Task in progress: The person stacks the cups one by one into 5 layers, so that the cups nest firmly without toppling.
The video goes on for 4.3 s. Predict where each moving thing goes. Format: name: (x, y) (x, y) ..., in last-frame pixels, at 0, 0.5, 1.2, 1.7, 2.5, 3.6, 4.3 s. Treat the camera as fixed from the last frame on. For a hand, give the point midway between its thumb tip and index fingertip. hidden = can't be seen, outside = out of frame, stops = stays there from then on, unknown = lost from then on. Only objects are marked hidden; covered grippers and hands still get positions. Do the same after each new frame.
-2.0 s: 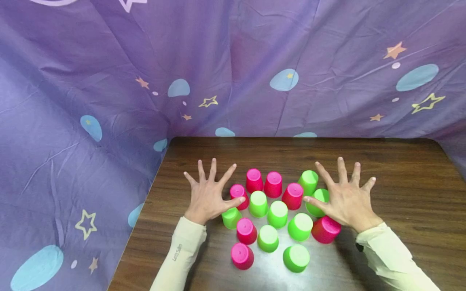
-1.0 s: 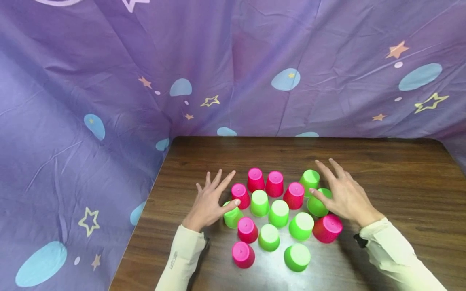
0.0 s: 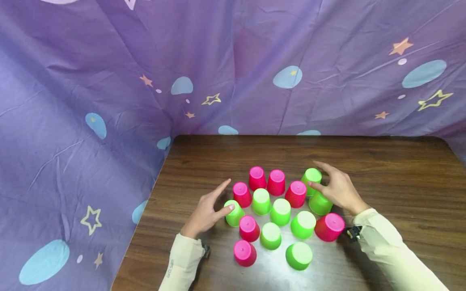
green plastic cup: (312, 179) (312, 179) (311, 180) (311, 179) (313, 178) (317, 154) (313, 149)
left hand: (239, 192) (241, 199) (242, 205) (243, 208) stops
right hand: (316, 171) (314, 173) (314, 174) (315, 174) (315, 173) (320, 147) (317, 142)

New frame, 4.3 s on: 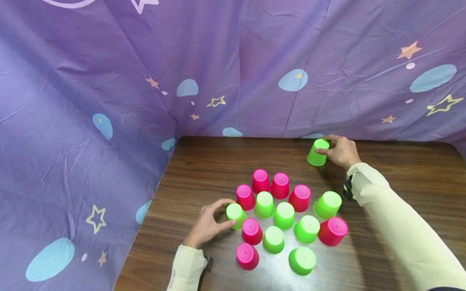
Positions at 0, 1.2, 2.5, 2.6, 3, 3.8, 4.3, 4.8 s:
green plastic cup: (237, 216) (225, 208) (264, 165) (267, 162) (276, 152) (295, 147) (298, 151) (296, 151)
left hand: (242, 211) (230, 202) (268, 160) (271, 156) (282, 146) (302, 142) (306, 146) (304, 146)
right hand: (322, 145) (331, 142) (340, 179) (341, 182) (346, 191) (351, 224) (352, 231) (348, 230)

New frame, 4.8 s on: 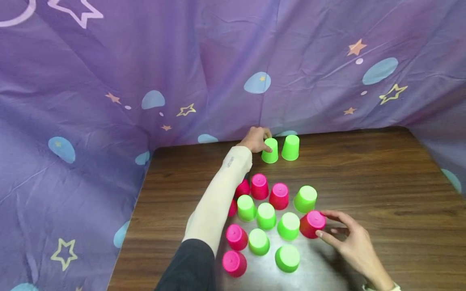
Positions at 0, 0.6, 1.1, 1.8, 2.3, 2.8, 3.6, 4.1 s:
pink plastic cup: (312, 224) (312, 224) (312, 224) (310, 223) (311, 223) (317, 219) (301, 198) (287, 176)
left hand: (277, 145) (278, 143) (263, 135) (246, 159) (244, 175) (244, 177) stops
right hand: (322, 221) (321, 219) (320, 219) (315, 217) (315, 217) (323, 212) (306, 191) (293, 169)

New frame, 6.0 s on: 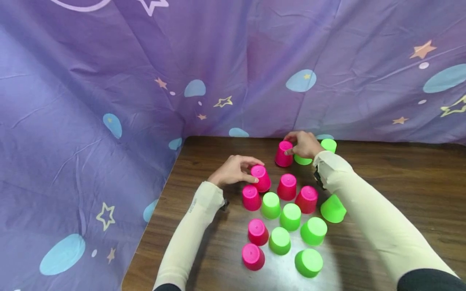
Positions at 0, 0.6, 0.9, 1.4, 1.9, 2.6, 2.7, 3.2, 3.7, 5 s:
pink plastic cup: (261, 179) (259, 178) (257, 178) (257, 177) (256, 172) (260, 162) (260, 161) (262, 160) (261, 155) (263, 152)
left hand: (267, 173) (265, 172) (263, 172) (262, 172) (263, 165) (267, 156) (268, 155) (270, 153) (269, 148) (272, 146)
right hand: (290, 147) (289, 146) (290, 145) (291, 142) (296, 134) (317, 155) (322, 162) (341, 190) (342, 199) (344, 201)

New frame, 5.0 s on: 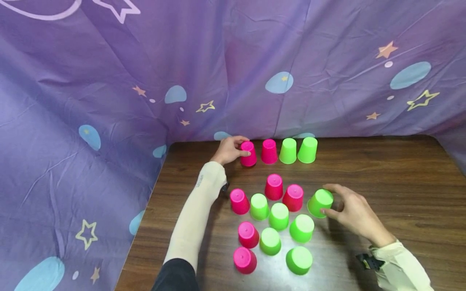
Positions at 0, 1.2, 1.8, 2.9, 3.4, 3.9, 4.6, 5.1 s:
green plastic cup: (320, 203) (320, 204) (321, 203) (319, 202) (318, 200) (320, 187) (329, 167) (330, 156)
left hand: (256, 147) (260, 147) (257, 144) (243, 184) (244, 194) stops
right hand: (326, 196) (325, 196) (325, 195) (324, 195) (325, 192) (326, 180) (334, 159) (335, 148)

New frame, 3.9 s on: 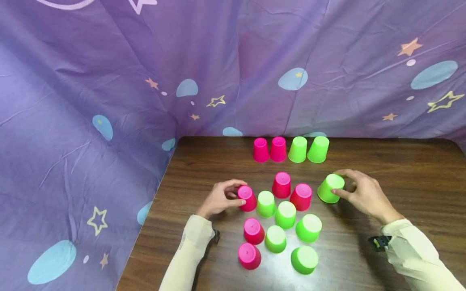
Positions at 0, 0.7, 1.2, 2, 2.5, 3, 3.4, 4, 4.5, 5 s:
green plastic cup: (331, 188) (340, 167) (342, 156) (341, 152) stops
pink plastic cup: (247, 198) (246, 199) (245, 198) (243, 189) (243, 183) (246, 174) (254, 165) (263, 147) (265, 141) (266, 137)
left hand: (252, 191) (252, 192) (250, 191) (248, 182) (247, 177) (251, 168) (258, 159) (268, 140) (270, 134) (273, 130)
right hand: (337, 181) (346, 159) (348, 149) (348, 143) (347, 143) (358, 147) (361, 161) (340, 193) (326, 222) (320, 230)

